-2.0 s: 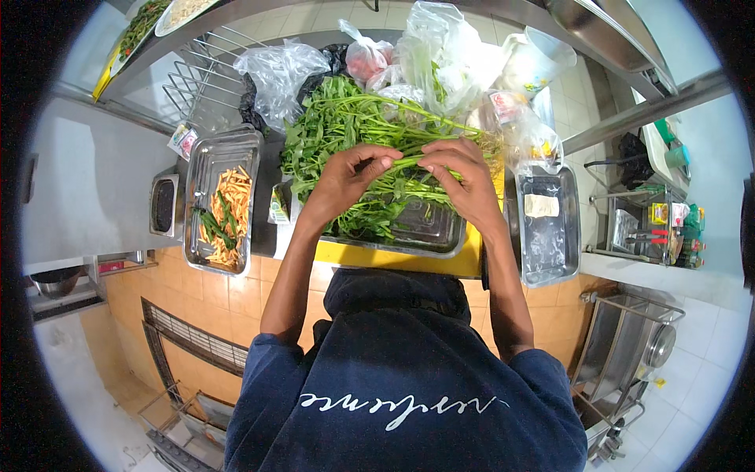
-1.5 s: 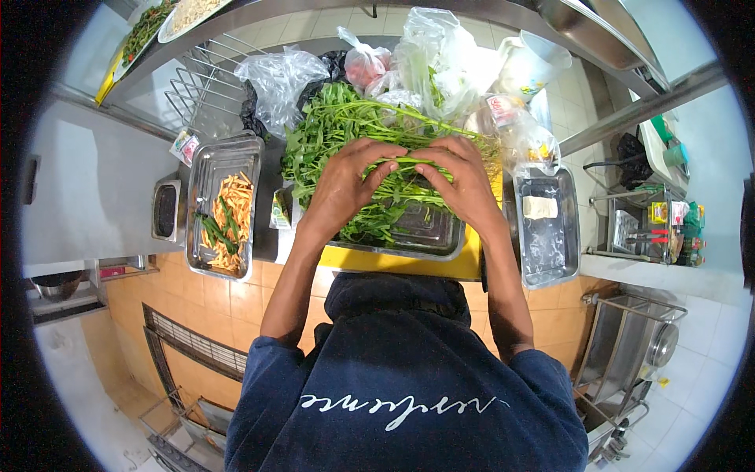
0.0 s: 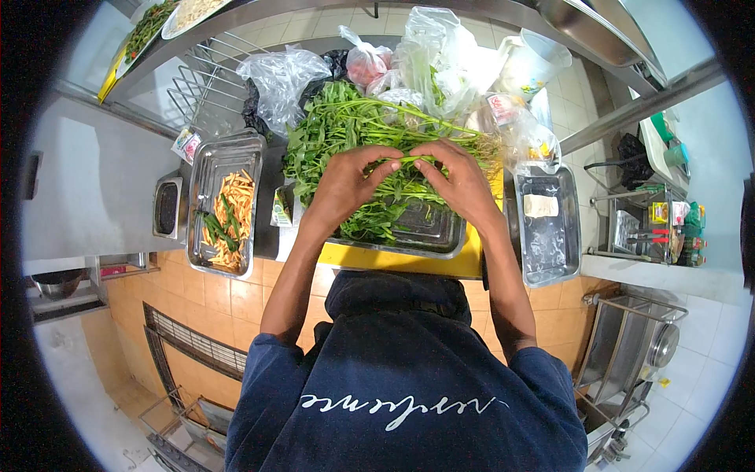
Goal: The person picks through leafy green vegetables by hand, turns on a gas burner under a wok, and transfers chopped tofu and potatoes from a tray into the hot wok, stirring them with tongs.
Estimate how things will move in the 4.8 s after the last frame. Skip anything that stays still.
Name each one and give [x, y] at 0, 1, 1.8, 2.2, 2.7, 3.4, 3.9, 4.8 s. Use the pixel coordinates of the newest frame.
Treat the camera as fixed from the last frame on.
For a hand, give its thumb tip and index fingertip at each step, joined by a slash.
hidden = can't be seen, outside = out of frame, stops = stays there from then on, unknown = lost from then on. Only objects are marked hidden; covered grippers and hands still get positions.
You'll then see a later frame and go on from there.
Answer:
water spinach stalk: [406, 159] [407, 162] [300, 167] [297, 166] [361, 173] [377, 182] [370, 220] [370, 220]
left hand: [397, 167]/[397, 158] [402, 160]/[409, 162] [265, 135]/[281, 123] [261, 140]/[274, 129] [325, 147]/[337, 140] [336, 174]/[341, 165] [312, 209]/[310, 201] [359, 180]/[359, 166]
right hand: [420, 165]/[418, 155] [413, 164]/[415, 158] [475, 138]/[472, 129] [384, 193]/[380, 178] [380, 194]/[383, 177] [411, 192]/[411, 180] [414, 201]/[414, 192] [432, 190]/[429, 181]

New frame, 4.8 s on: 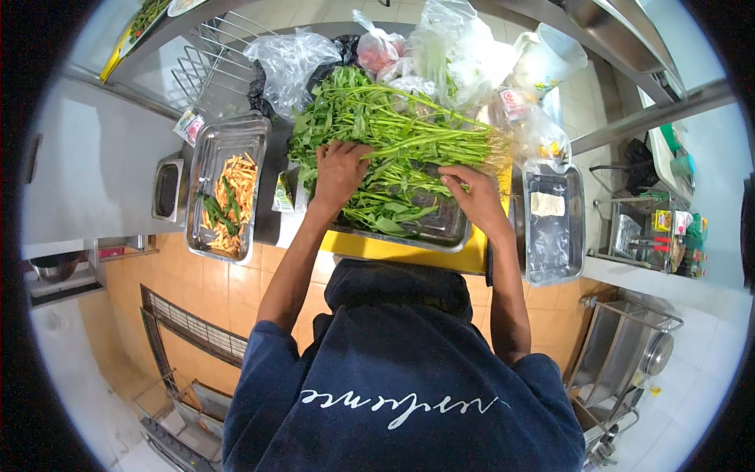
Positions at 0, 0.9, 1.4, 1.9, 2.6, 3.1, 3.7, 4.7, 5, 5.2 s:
water spinach stalk: hidden [413, 125] [425, 139] [436, 123] [432, 115] [419, 110] [416, 115] [423, 115] [420, 120] [419, 124]
left hand: [369, 165]/[369, 149] [374, 134]/[384, 118] [398, 151]/[403, 139] [407, 128]/[406, 120] [406, 122]/[402, 114] [379, 129]/[385, 112] [385, 136]/[395, 124] [401, 141]/[393, 113] [393, 133]/[388, 117] [390, 134]/[386, 124]
right hand: [445, 178]/[443, 169] [480, 139]/[484, 109] [479, 154]/[481, 136] [480, 147]/[484, 114] [480, 131]/[475, 104] [512, 128]/[508, 108] [503, 129]/[497, 113] [491, 137]/[486, 130] [490, 140]/[483, 133] [477, 146]/[478, 125]

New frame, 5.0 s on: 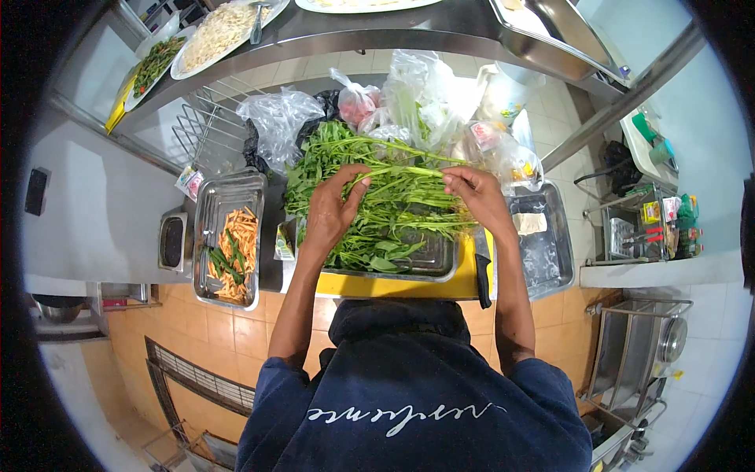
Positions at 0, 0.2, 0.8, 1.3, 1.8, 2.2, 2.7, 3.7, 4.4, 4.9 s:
water spinach stalk: [389, 171] [388, 174] [390, 182] [388, 183] [384, 197] [382, 198] [380, 195] [382, 197] [337, 209] [328, 219]
short stem piece with a leaf: hidden hidden hidden hidden hidden hidden hidden hidden [429, 162] [471, 133]
left hand: [368, 184]/[364, 172] [366, 186]/[363, 178] [371, 193]/[369, 183] [377, 200]/[375, 182] [372, 207]/[380, 192] [370, 205]/[377, 195] [367, 203]/[374, 193] [383, 202]/[381, 193] [310, 166]/[320, 161] [296, 173]/[306, 170]
right hand: [447, 178]/[442, 173] [436, 185]/[436, 168] [441, 166]/[436, 169] [471, 157]/[469, 148] [412, 198]/[409, 186] [404, 200]/[399, 189] [416, 200]/[414, 199] [396, 200]/[395, 194] [454, 160]/[453, 153] [514, 148]/[511, 140]

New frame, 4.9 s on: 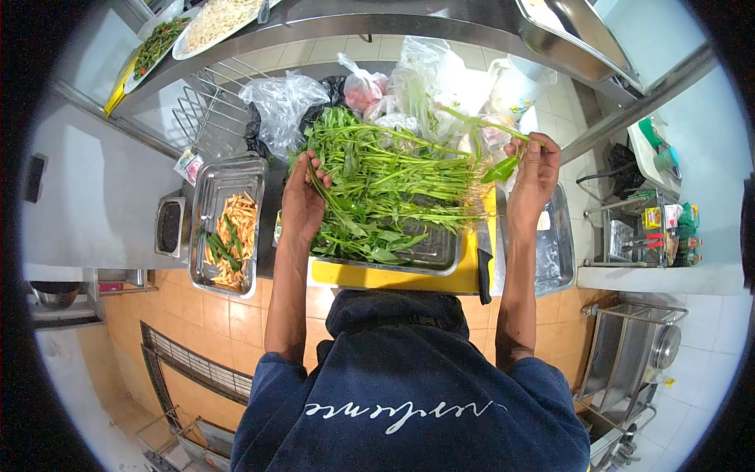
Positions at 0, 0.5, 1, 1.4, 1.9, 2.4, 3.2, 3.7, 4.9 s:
water spinach stalk: [334, 206] [338, 205] [335, 202] [347, 188] [378, 189] [384, 188] [378, 188] [373, 188] [359, 186]
short stem piece with a leaf: [490, 125] [440, 90] [434, 95] hidden hidden hidden hidden hidden hidden
left hand: [301, 158]/[312, 155] [306, 159]/[317, 155] [305, 158]/[316, 154] [303, 156]/[309, 150] [333, 162]/[339, 156] [379, 187]/[379, 175] [372, 184]/[371, 169] [363, 180]/[365, 169] [355, 190]/[355, 179]
right hand: [534, 144]/[531, 136] [464, 94]/[464, 88] [446, 117]/[439, 111] [444, 136]/[437, 123] [396, 200]/[400, 192] [401, 207]/[399, 210] [410, 198]/[405, 201] [411, 202]/[403, 200] [402, 197]/[401, 187]

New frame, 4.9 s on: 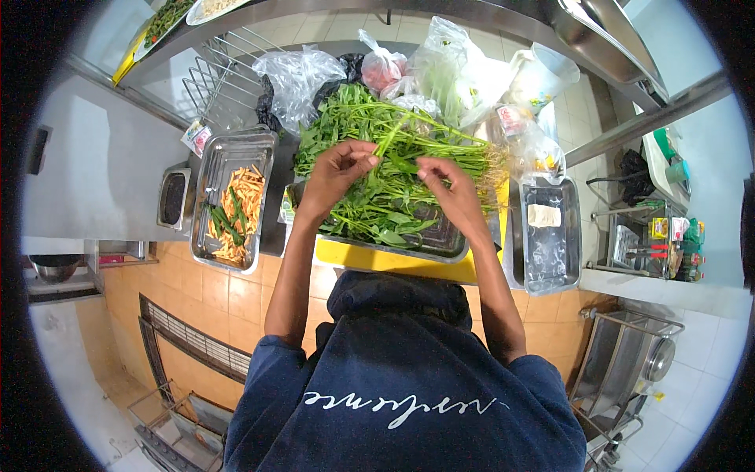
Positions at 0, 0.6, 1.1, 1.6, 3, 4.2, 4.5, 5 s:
water spinach stalk: [377, 158] [390, 185] [390, 191] [389, 187] [396, 188] [343, 205] [353, 213] [383, 224]
left hand: [373, 162]/[374, 151] [388, 187]/[392, 178] [391, 189]/[394, 184] [382, 184]/[384, 183] [384, 197]/[384, 190] [302, 189]/[312, 180] [298, 171]/[304, 158] [367, 223]/[365, 218]
right hand: [422, 174]/[421, 163] [423, 171]/[426, 164] [413, 194]/[410, 180] [413, 191]/[411, 178] [410, 188]/[406, 173] [370, 199]/[369, 196] [374, 218]/[373, 209] [418, 201]/[413, 192]

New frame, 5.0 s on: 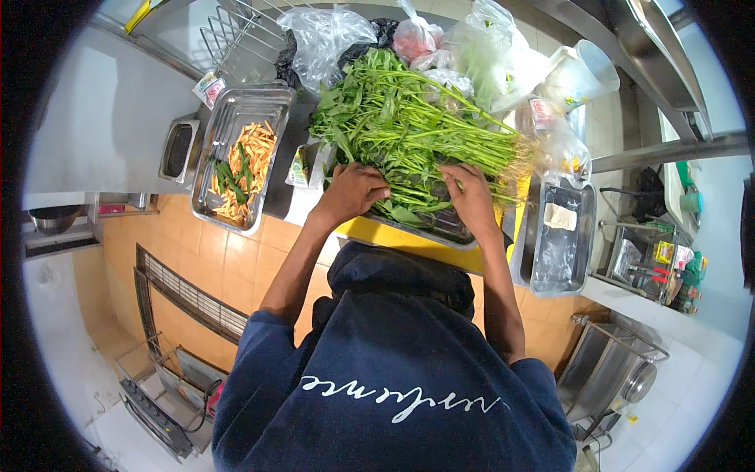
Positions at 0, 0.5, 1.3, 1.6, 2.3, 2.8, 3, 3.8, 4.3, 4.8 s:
water spinach stalk: hidden hidden [471, 84] [457, 84] [373, 97] [423, 95] [434, 111] [423, 122] [398, 126] [414, 139]
left hand: [386, 194]/[384, 188] [385, 163]/[386, 152] [437, 147]/[435, 118] [467, 158]/[461, 138] [343, 63]/[348, 51] [385, 47]/[383, 29] [408, 75]/[396, 63] [421, 125]/[407, 103] [384, 137]/[388, 125] [396, 145]/[403, 136]
right hand: [446, 178]/[442, 167] [471, 159]/[470, 150] [507, 126]/[506, 113] [491, 129]/[492, 108] [507, 140]/[505, 120] [476, 128]/[465, 117] [450, 140]/[444, 127] [450, 141]/[447, 138] [461, 145]/[458, 136] [468, 139]/[465, 129]

